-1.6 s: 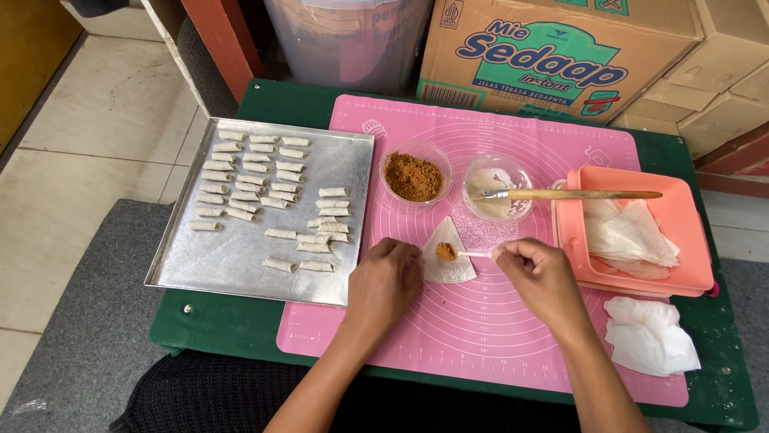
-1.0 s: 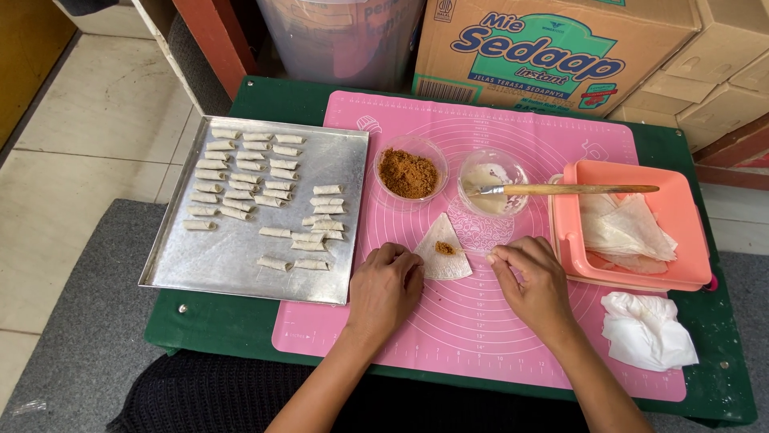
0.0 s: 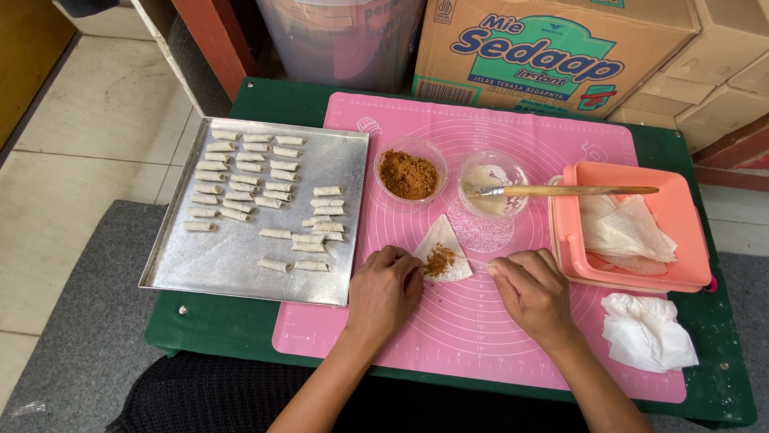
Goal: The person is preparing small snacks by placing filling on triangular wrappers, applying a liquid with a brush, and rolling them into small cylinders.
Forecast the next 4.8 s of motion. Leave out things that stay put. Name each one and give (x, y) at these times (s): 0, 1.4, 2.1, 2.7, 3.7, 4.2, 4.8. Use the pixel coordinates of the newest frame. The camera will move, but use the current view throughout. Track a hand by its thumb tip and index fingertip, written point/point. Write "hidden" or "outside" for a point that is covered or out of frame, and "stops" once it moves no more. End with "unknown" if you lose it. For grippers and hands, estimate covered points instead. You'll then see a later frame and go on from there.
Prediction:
small clear plastic spoon: (473, 261) (434, 191) stops
left hand: (418, 274)/(417, 270) (417, 269)/(412, 263) (418, 275)/(421, 270) (421, 265)/(425, 250) (412, 262)/(421, 250) stops
right hand: (496, 266)/(491, 264) (463, 273)/(464, 281) (464, 275)/(463, 271) (466, 275)/(470, 281) (468, 263)/(449, 249) (463, 262)/(435, 249) (466, 263)/(442, 255)

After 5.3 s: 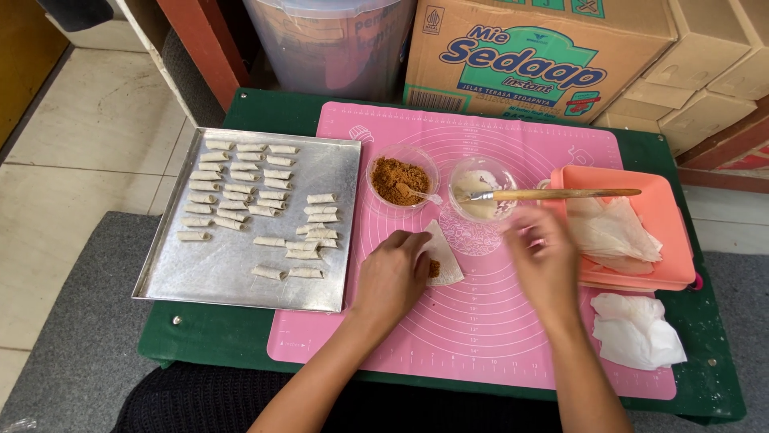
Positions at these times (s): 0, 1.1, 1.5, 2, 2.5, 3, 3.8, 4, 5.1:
triangular pastry wrapper: (440, 257) (459, 274) (435, 259) stops
wooden-handled brush: (549, 194) (581, 183) (559, 210) (529, 214) (537, 214) (533, 215) (539, 217) (528, 217) (540, 215)
left hand: (422, 259)/(428, 238) (444, 251)/(462, 224) (410, 267)/(409, 258) (402, 275)/(405, 269) (403, 276)/(404, 270) (400, 279)/(403, 275) stops
right hand: (506, 228)/(510, 217) (631, 170)/(627, 176) (617, 193)/(607, 202) (569, 200)/(571, 198) (580, 201)/(582, 198) (572, 204)/(577, 203) (577, 204)/(581, 202) (564, 204)/(568, 202) (583, 202)/(584, 200)

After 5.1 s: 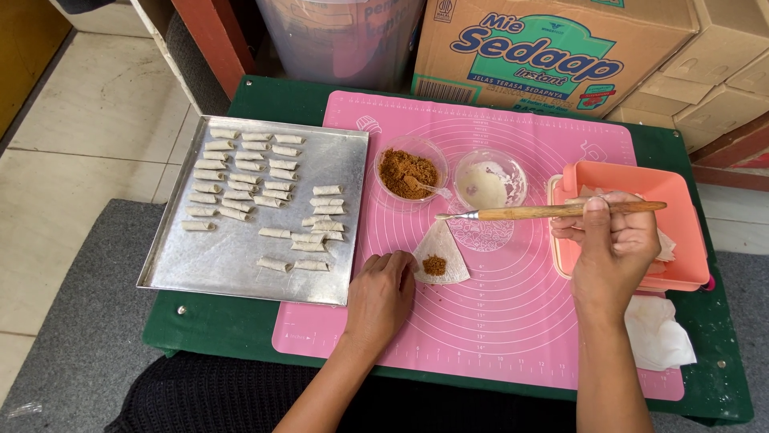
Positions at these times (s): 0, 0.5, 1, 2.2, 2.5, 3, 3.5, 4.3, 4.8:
wooden-handled brush: (552, 210) (577, 207) (571, 183) (568, 192) stops
left hand: (405, 271)/(409, 269) (405, 270)/(408, 268) (405, 271)/(409, 269) (406, 279)/(407, 259) (409, 276)/(406, 275) (416, 275)/(411, 274) (425, 270)/(423, 246) (431, 272)/(436, 266) (430, 273)/(436, 268)
right hand: (598, 197)/(598, 196) (633, 198)/(637, 199) (614, 176)/(620, 166) (465, 292)/(463, 274) (465, 282)/(456, 282) (465, 280)/(459, 280) (465, 280)/(457, 280) (464, 276)/(468, 276) (459, 274)/(462, 274)

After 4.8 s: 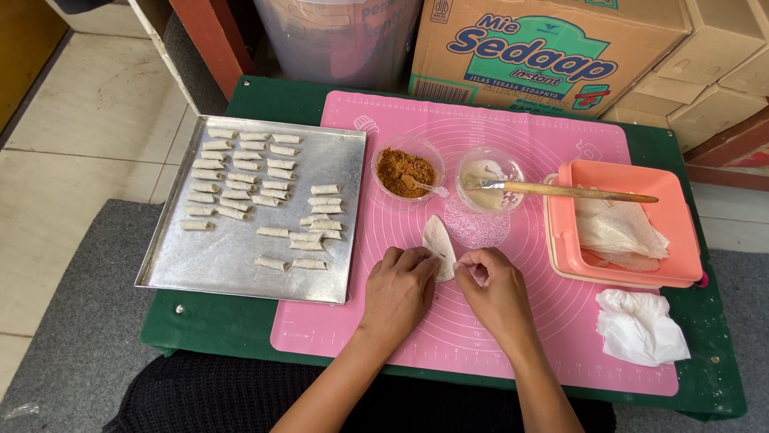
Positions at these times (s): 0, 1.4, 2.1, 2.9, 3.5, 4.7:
right hand: (457, 273)/(460, 272) (456, 274)/(443, 274) (453, 270)/(444, 271) (444, 268)/(448, 263) (445, 268)/(443, 267) (445, 259)/(443, 260)

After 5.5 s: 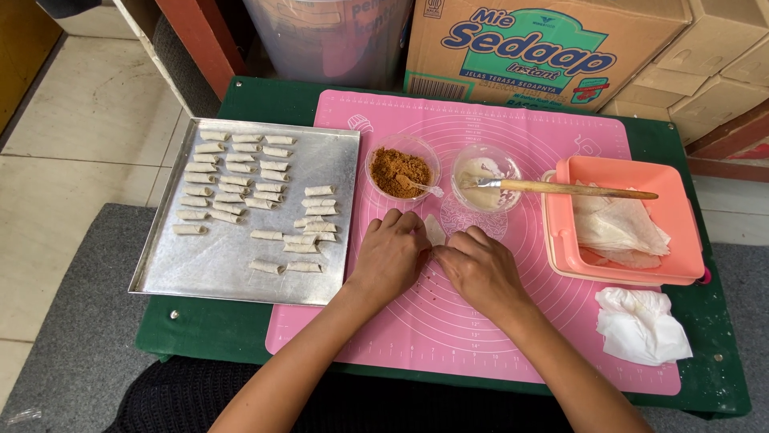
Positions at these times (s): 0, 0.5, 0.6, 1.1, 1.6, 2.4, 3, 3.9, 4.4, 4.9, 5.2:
triangular pastry wrapper: (434, 233) (430, 234) (430, 233) (430, 239) (431, 239) (432, 242) (432, 244) hidden hidden (419, 243) (345, 228)
left hand: (421, 252)/(420, 251) (427, 253)/(426, 251) (427, 250)/(424, 250) (420, 258)/(421, 258) (422, 252)/(421, 253) (422, 253)/(422, 250) (423, 250)/(423, 246) (424, 241)/(424, 242) (419, 236)/(425, 238) (397, 243)/(404, 238) (331, 243)/(339, 225)
right hand: (444, 256)/(443, 264) (442, 253)/(445, 255) (441, 252)/(444, 254) (436, 262)/(441, 263) (439, 259)/(442, 263) (440, 262)/(446, 267) (441, 253)/(448, 259) (441, 252)/(444, 255) (440, 248)/(443, 251) (422, 256)/(422, 245) (356, 241)/(358, 235)

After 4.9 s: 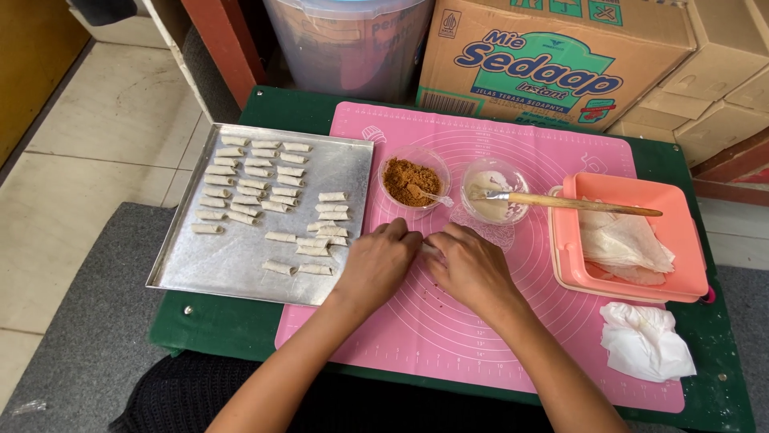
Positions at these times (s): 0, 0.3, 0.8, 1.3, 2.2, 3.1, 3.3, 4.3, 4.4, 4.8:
triangular pastry wrapper: (429, 249) (358, 232) (317, 224) (308, 214) stops
crumpled white tissue: (645, 342) (645, 342) (645, 342) (645, 342) (451, 253) (579, 323) (588, 332) stops
triangular pastry wrapper: hidden hidden hidden hidden hidden hidden hidden (648, 260) (629, 268) (495, 243)
left hand: (408, 249)/(415, 244) (344, 245)/(352, 228) (303, 233)/(317, 215) (521, 323)/(530, 321) (397, 274)/(402, 244) (414, 275)/(421, 270) (478, 281)/(475, 271) (621, 247)/(629, 212) (612, 248)/(630, 223) (461, 250)/(457, 230)
right hand: (432, 262)/(432, 251) (368, 245)/(370, 239) (332, 239)/(329, 234) (595, 323)/(606, 308) (433, 270)/(423, 263) (585, 333)/(566, 314) (606, 317)/(598, 299) (676, 262)/(665, 259) (657, 259)/(645, 260) (519, 233)/(515, 229)

